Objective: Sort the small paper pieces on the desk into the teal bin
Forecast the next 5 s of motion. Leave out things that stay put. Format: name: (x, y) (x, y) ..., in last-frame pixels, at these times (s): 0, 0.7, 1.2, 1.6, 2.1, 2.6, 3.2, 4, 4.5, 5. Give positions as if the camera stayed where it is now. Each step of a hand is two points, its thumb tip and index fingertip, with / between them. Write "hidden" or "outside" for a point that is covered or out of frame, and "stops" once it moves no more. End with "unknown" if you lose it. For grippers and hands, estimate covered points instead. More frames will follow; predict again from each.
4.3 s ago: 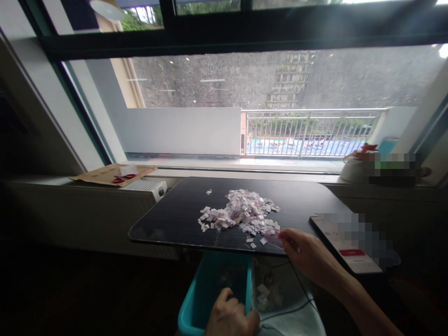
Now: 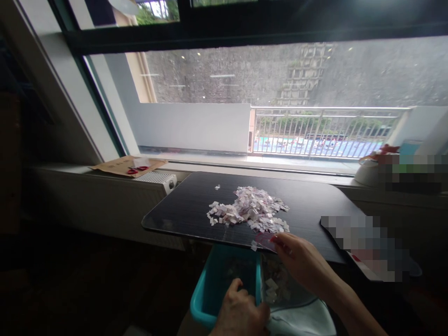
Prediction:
pink transparent plastic protractor: (266, 241) (271, 228) (274, 230) (274, 232) (271, 238) (282, 242) (262, 226) (280, 234) (278, 235) (275, 232)
right hand: (280, 242)/(273, 244) (282, 235)/(275, 236) (282, 234)/(276, 235) (284, 237)/(278, 238) (284, 241)/(277, 244) (295, 243)/(287, 247) (275, 232)/(268, 233) (292, 237)/(284, 238) (294, 240)/(288, 243) (288, 238)/(282, 241)

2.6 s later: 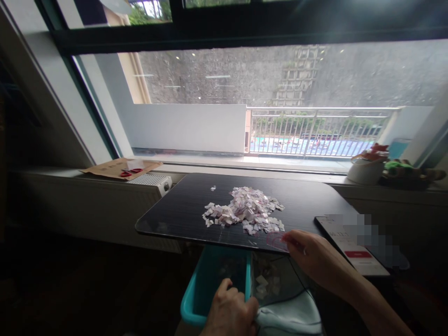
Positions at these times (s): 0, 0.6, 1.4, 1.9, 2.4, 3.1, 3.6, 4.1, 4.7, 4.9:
pink transparent plastic protractor: (277, 241) (257, 226) (275, 233) (274, 235) (270, 231) (283, 238) (284, 245) (267, 238) (272, 241) (266, 232)
right hand: (289, 242)/(282, 246) (270, 231)/(263, 233) (287, 236)/(280, 237) (289, 239)/(283, 242) (283, 237)/(278, 240) (296, 242)/(289, 245) (298, 247)/(292, 251) (281, 240)/(272, 242) (285, 240)/(278, 244) (280, 234)/(272, 236)

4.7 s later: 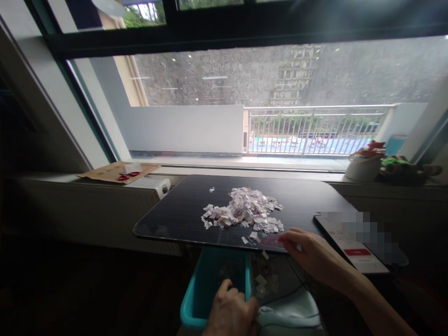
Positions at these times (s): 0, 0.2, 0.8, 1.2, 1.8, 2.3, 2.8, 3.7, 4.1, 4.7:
pink transparent plastic protractor: (272, 242) (265, 232) (274, 238) (280, 242) (276, 241) (267, 235) (275, 236) (276, 244) (260, 237) (259, 242)
right hand: (285, 240)/(277, 245) (279, 234)/(271, 236) (285, 239)/(279, 243) (292, 242)/(285, 247) (290, 244)/(282, 248) (282, 237)/(275, 241) (285, 238)/(277, 241) (293, 246)/(284, 252) (274, 236)/(267, 240) (269, 238)/(264, 244)

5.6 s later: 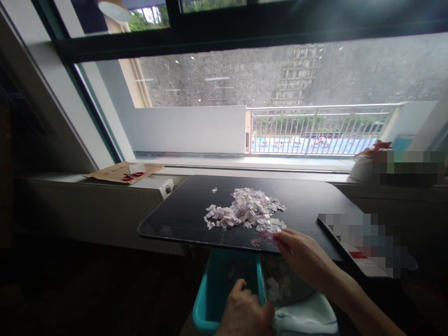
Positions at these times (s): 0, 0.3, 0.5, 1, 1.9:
pink transparent plastic protractor: (267, 238) (267, 238) (256, 246) (283, 238) (264, 242)
right hand: (279, 240)/(274, 247) (276, 242)/(271, 247) (270, 247)/(266, 256) (290, 241)/(284, 244) (279, 243)/(272, 247)

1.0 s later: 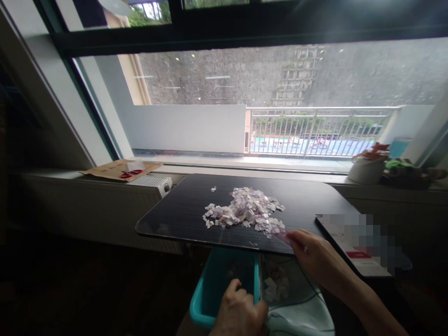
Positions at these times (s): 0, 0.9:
pink transparent plastic protractor: (281, 238) (262, 241)
right hand: (288, 241)/(282, 244) (277, 243)/(270, 247)

